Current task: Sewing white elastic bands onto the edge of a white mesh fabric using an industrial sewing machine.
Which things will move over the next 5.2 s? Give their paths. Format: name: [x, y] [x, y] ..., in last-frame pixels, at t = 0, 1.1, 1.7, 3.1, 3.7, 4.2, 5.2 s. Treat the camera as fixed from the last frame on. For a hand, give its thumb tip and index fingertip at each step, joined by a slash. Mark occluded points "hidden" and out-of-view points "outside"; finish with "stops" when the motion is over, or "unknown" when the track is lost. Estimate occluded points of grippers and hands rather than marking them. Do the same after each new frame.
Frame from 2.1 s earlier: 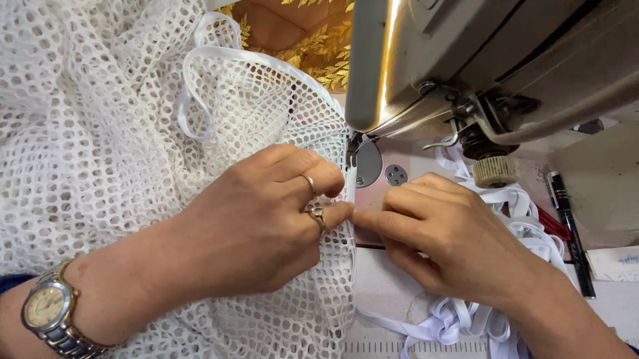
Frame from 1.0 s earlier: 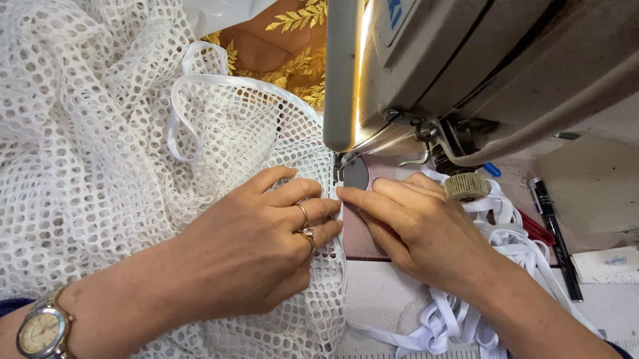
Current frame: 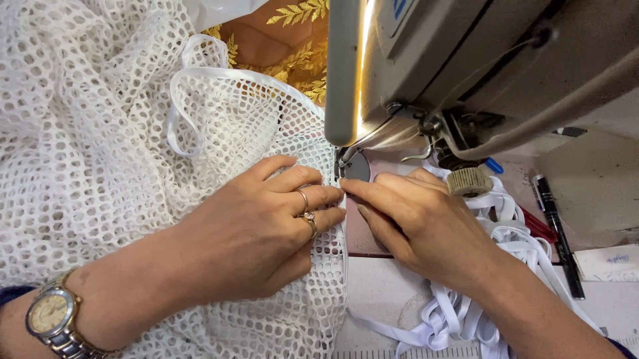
white elastic band: [344, 234] [344, 234] [346, 233] [381, 281] [487, 310] [356, 235] [357, 234]
left hand: [308, 245]/[335, 216] [325, 219]/[326, 206] [311, 220]/[340, 193] [367, 271]/[374, 259] outside [335, 248]/[302, 233] [321, 219]/[333, 195]
right hand: [360, 208]/[342, 185] [367, 212]/[345, 193] [365, 212]/[345, 187] [376, 315]/[389, 275] [539, 334]/[458, 293] [385, 217]/[352, 208] [386, 213]/[361, 216]

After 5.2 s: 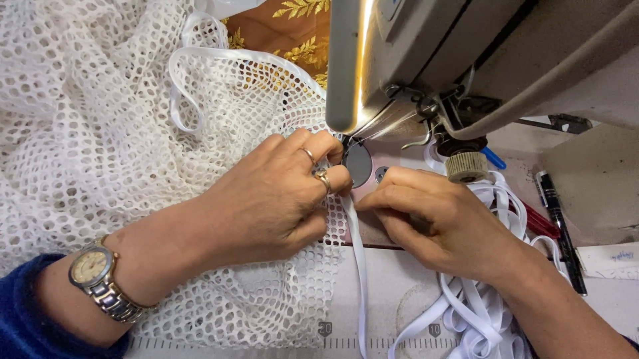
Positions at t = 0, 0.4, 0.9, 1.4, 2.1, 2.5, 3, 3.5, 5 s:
white elastic band: [354, 229] [353, 230] [351, 239] [355, 249] [351, 244] stops
left hand: [320, 215]/[333, 192] [315, 231]/[337, 226] [327, 323]/[309, 250] [344, 273]/[306, 244] [305, 235]/[331, 213] [309, 231]/[320, 219] [329, 218]/[314, 222] [326, 220]/[318, 222] [341, 236]/[311, 210]
right hand: [383, 209]/[359, 211] [380, 214]/[357, 216] [381, 243]/[353, 233] [374, 249]/[359, 239] [370, 247]/[359, 242] [367, 249]/[351, 238] [367, 246]/[352, 238] [371, 238]/[349, 234] [366, 250]/[362, 245]

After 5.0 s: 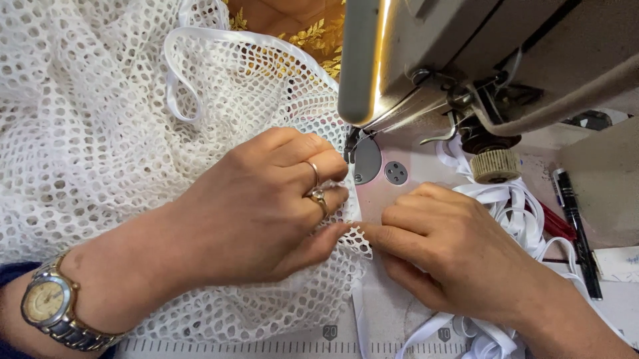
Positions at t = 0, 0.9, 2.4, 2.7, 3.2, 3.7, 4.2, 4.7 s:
left hand: [349, 234]/[318, 206] [329, 221]/[311, 204] [334, 221]/[319, 219] [332, 226]/[302, 234] [331, 229]/[303, 236] [332, 226]/[300, 238] [330, 227]/[295, 240] [331, 228]/[302, 238]
right hand: [376, 249]/[371, 244] [379, 250]/[354, 232] [378, 246]/[358, 230] [380, 245]/[358, 231] [378, 247]/[357, 231] [383, 246]/[359, 230] [378, 252]/[357, 239] [378, 250]/[360, 237]

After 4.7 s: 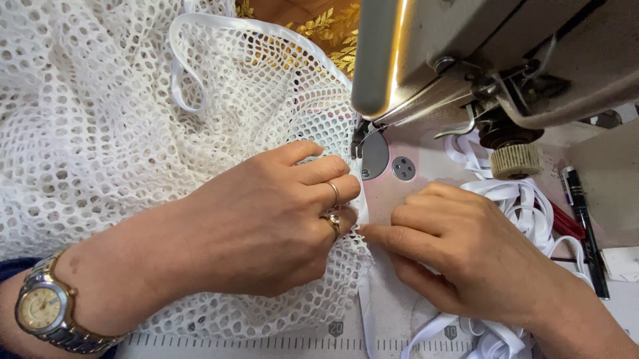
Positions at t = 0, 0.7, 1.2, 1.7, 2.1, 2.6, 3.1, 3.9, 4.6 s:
left hand: [336, 225]/[307, 235] [344, 221]/[320, 226] [324, 233]/[301, 236] [334, 221]/[306, 233] [326, 227]/[302, 231] [333, 225]/[309, 228] [330, 216]/[296, 236] [342, 215]/[301, 231] [335, 221]/[298, 234]
right hand: [384, 248]/[366, 235] [393, 225]/[366, 217] [389, 225]/[361, 215] [388, 225]/[361, 213] [388, 235]/[367, 232] [387, 242]/[362, 234] [389, 252]/[369, 249] [396, 229]/[372, 229] [391, 259]/[367, 255]

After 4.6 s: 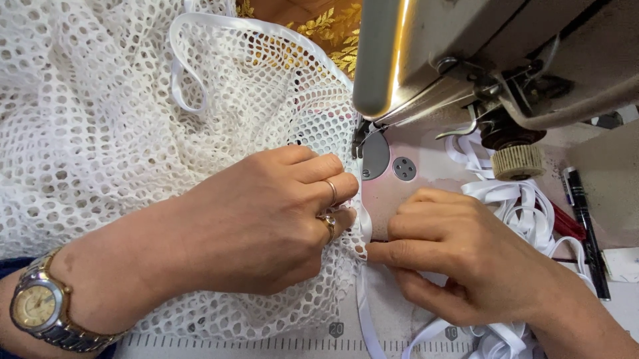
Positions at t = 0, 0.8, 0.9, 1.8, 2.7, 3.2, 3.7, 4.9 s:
white elastic band: [366, 234] [363, 240] [364, 239] [358, 216] [355, 215] [355, 215] [358, 215] [358, 222]
left hand: [334, 224]/[297, 237] [349, 222]/[307, 233] [348, 222]/[318, 229] [336, 218]/[336, 205] [328, 228]/[329, 207] [331, 235]/[334, 216] [329, 227]/[336, 207] [323, 226]/[340, 190]
right hand: [391, 263]/[367, 259] [399, 233]/[370, 234] [397, 217]/[374, 208] [385, 226]/[360, 214] [390, 196]/[359, 172] [385, 193]/[361, 176] [383, 190]/[360, 167] [382, 193]/[361, 175]

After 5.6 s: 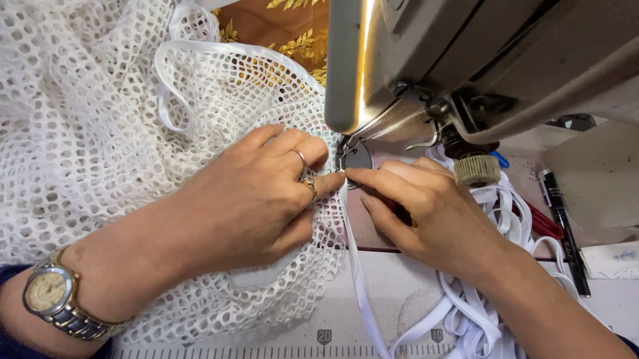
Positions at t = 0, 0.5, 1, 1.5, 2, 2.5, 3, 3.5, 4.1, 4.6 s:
white elastic band: [349, 234] [350, 245] [351, 250] [356, 251] [350, 250] stops
left hand: [314, 211]/[334, 182] outside/[311, 282] [336, 264]/[299, 234] [326, 253]/[325, 250] [329, 235]/[316, 252] [327, 255]/[327, 258] [331, 301]/[323, 256] [309, 227]/[297, 247] [284, 282]/[270, 241] [319, 261]/[321, 201]
right hand: [368, 199]/[347, 175] [384, 234]/[362, 236] [386, 244]/[359, 245] [394, 242]/[369, 252] [387, 267]/[352, 274] [383, 256]/[356, 263] [378, 256]/[347, 253] [380, 268]/[343, 262] [374, 270]/[341, 260] [376, 272]/[344, 262]

